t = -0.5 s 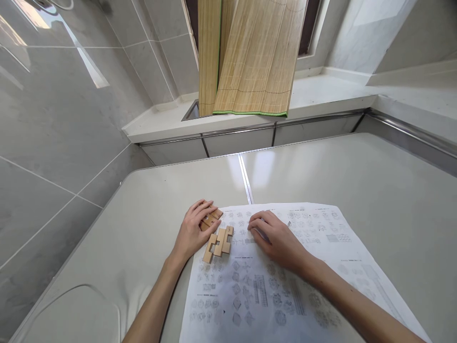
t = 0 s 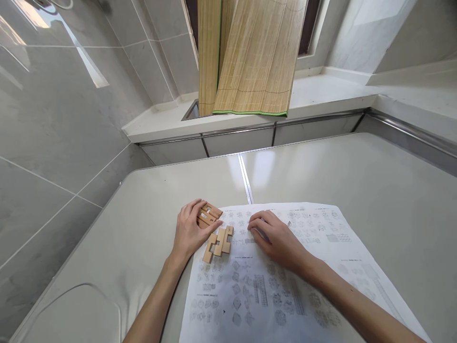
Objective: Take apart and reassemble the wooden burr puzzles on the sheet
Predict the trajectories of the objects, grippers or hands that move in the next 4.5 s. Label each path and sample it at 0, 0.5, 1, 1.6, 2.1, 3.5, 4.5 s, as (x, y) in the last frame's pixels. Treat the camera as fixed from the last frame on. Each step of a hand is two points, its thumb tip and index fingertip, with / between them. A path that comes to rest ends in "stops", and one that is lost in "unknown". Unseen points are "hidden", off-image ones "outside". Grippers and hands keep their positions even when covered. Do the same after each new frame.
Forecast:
flat slotted wooden piece marked 1: (214, 210) (214, 210) (214, 210) (214, 210) (214, 210) (211, 210) (240, 226)
flat slotted wooden piece marked 2: (208, 216) (208, 216) (208, 216) (208, 216) (208, 216) (206, 217) (228, 233)
flat notched wooden piece marked 3: (204, 223) (204, 223) (204, 223) (204, 223) (204, 223) (202, 224) (219, 240)
left hand: (220, 221)/(208, 203) (218, 218)/(209, 202) (217, 217)/(208, 202) (217, 217)/(209, 201) (217, 218)/(209, 202) (216, 219)/(206, 205) (248, 251)/(236, 212)
right hand: (256, 229)/(250, 233) (257, 229)/(250, 234) (257, 229)/(250, 233) (256, 229)/(250, 234) (256, 230)/(250, 234) (256, 230)/(251, 235) (254, 221)/(237, 217)

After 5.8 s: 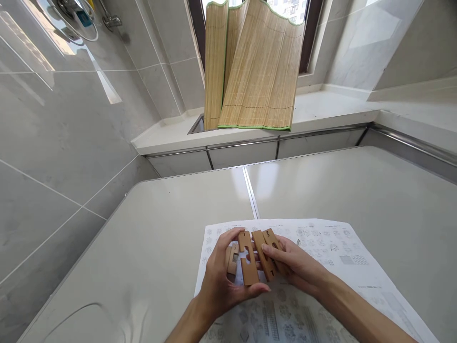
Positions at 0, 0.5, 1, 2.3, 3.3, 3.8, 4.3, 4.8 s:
flat slotted wooden piece marked 1: (276, 251) (279, 250) (277, 240) (271, 234) (262, 252) (261, 255) (260, 252) (258, 248)
flat slotted wooden piece marked 2: (263, 254) (263, 238) (267, 241) (236, 245) (242, 245) (243, 245) (249, 250) (244, 242)
flat notched wooden piece marked 3: (248, 258) (235, 246) (240, 258) hidden (234, 267) hidden hidden hidden
left hand: (270, 295)/(241, 231) (234, 247)/(231, 221) (253, 258)/(249, 254) (249, 255)/(247, 251) (243, 264)/(241, 228) (241, 260)/(243, 227) (246, 266)/(252, 231) (239, 257)/(244, 228)
right hand: (261, 245)/(250, 242) (268, 226)/(257, 238) (266, 233)/(263, 254) (266, 229)/(257, 235) (259, 251)/(255, 260) (258, 255)/(252, 259) (256, 255)/(254, 263) (256, 250)/(259, 266)

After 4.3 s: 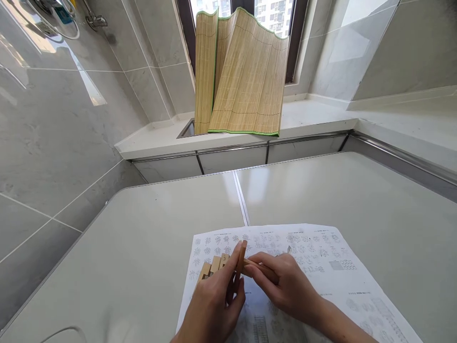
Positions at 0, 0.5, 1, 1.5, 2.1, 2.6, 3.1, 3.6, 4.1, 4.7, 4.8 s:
flat slotted wooden piece marked 1: (251, 265) (249, 260) (246, 261) (240, 259) (242, 255) (238, 256) (245, 244) (255, 236) (257, 235) (258, 231) (258, 230)
flat slotted wooden piece marked 2: (240, 263) (234, 254) (235, 257) (242, 264) (240, 260) (245, 261) (250, 251) (258, 245) (259, 243) (260, 240) (260, 239)
flat notched wooden piece marked 3: hidden hidden hidden hidden hidden hidden (211, 273) (210, 263) (218, 262) (227, 262) (232, 270)
left hand: (237, 282)/(242, 243) (229, 271)/(234, 239) (230, 276)/(235, 240) (238, 284)/(245, 244) (233, 279)/(244, 253) (236, 283)/(250, 254) (225, 269)/(222, 254) (212, 247)/(221, 257) (215, 247)/(230, 251) (233, 264)/(227, 277) (238, 271)/(232, 279)
right hand: (247, 269)/(246, 277) (247, 263)/(250, 281) (248, 264)/(249, 281) (248, 261)/(260, 286) (246, 263)/(252, 283) (247, 266)/(252, 283) (253, 253)/(251, 271) (262, 243)/(257, 263) (263, 242)/(256, 261) stops

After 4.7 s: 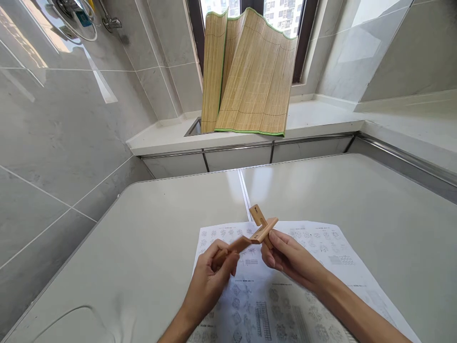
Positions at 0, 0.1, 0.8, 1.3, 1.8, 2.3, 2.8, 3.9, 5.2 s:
flat slotted wooden piece marked 1: (261, 223) (261, 222) (259, 223) (258, 223) (251, 232) (243, 241) (242, 242) (248, 258) (303, 213)
flat slotted wooden piece marked 2: (264, 231) (263, 230) (262, 231) (261, 232) (258, 240) (254, 244) (254, 245) (250, 281) (309, 213)
flat notched wooden piece marked 3: (233, 250) (237, 257) (223, 249) (224, 246) (238, 249) (244, 259) (245, 258) (264, 268) (295, 215)
left hand: (238, 251)/(232, 263) (243, 257)/(237, 265) (222, 235)/(224, 239) (224, 236)/(223, 260) (231, 247)/(237, 249) (234, 252)/(235, 249) (239, 256)/(236, 252) (244, 262)/(248, 283) (224, 240)/(226, 244)
right hand: (269, 231)/(261, 248) (268, 230)/(261, 248) (267, 231)/(252, 244) (266, 232)/(251, 244) (258, 242)/(251, 257) (253, 251)/(254, 271) (254, 253)/(257, 273) (261, 282)/(262, 311) (291, 213)/(289, 222)

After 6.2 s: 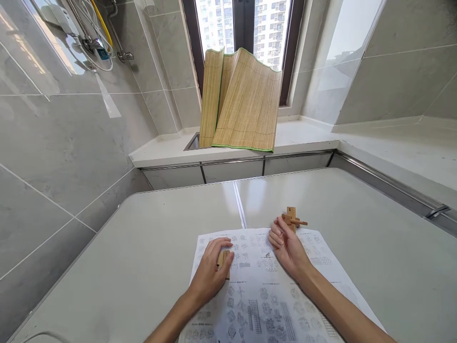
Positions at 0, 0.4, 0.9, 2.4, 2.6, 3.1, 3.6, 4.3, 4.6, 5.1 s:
pale notched wooden bar: (209, 275) (209, 275) (209, 275) hidden (220, 283) (218, 279) (216, 274) stops
pale notched wooden bar: (218, 266) (218, 266) (218, 266) (227, 277) (225, 273) (222, 267) (215, 254) (214, 244) (214, 241) (221, 243)
pale notched wooden bar: (226, 263) (226, 263) (226, 263) (237, 278) (238, 275) (238, 268) (239, 266) (246, 248) stops
left hand: (232, 253)/(234, 250) (220, 249)/(224, 243) (218, 250)/(223, 245) (228, 256)/(230, 262) (225, 259)/(228, 263) (228, 266)/(223, 272) (221, 258)/(215, 260) (218, 243)/(227, 242) (221, 245)/(227, 238) (226, 248)/(226, 233)
right hand: (279, 216)/(279, 226) (247, 243)/(250, 248) (239, 296)/(223, 264) (238, 290)/(227, 269) (238, 290)/(232, 268) (237, 284)/(235, 264) (236, 280)/(237, 260) (251, 250)/(245, 243) (251, 248)/(245, 242) (251, 245)/(245, 251)

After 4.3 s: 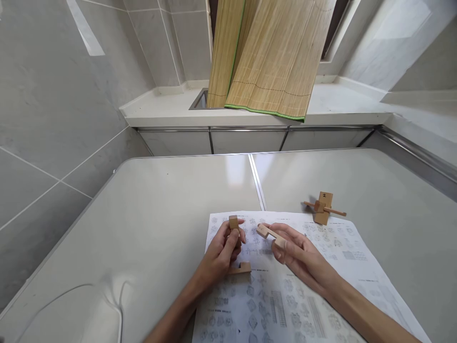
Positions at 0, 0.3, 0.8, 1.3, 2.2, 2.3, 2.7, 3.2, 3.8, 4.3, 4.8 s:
pale notched wooden bar: (239, 269) (239, 269) (239, 269) (239, 269) (239, 269) (239, 269) (239, 269) (239, 269) (242, 271) (228, 228) (235, 231)
pale notched wooden bar: (234, 230) (233, 226) (243, 229) (245, 233) (246, 233) (245, 234) (241, 235) (235, 241) (239, 237) stops
left hand: (240, 229)/(246, 225) (244, 231)/(246, 221) (250, 236)/(243, 214) (255, 245)/(247, 217) (256, 245)/(248, 217) (255, 245)/(246, 215) (254, 248)/(243, 219) (241, 241)/(244, 226) (256, 280)/(238, 270) (237, 228)/(236, 232) (229, 222)/(243, 237)
right hand: (281, 240)/(269, 228) (280, 237)/(267, 227) (282, 234)/(268, 238) (281, 238)/(270, 234) (279, 239)/(268, 235) (280, 239)/(268, 235) (281, 237)/(271, 231) stops

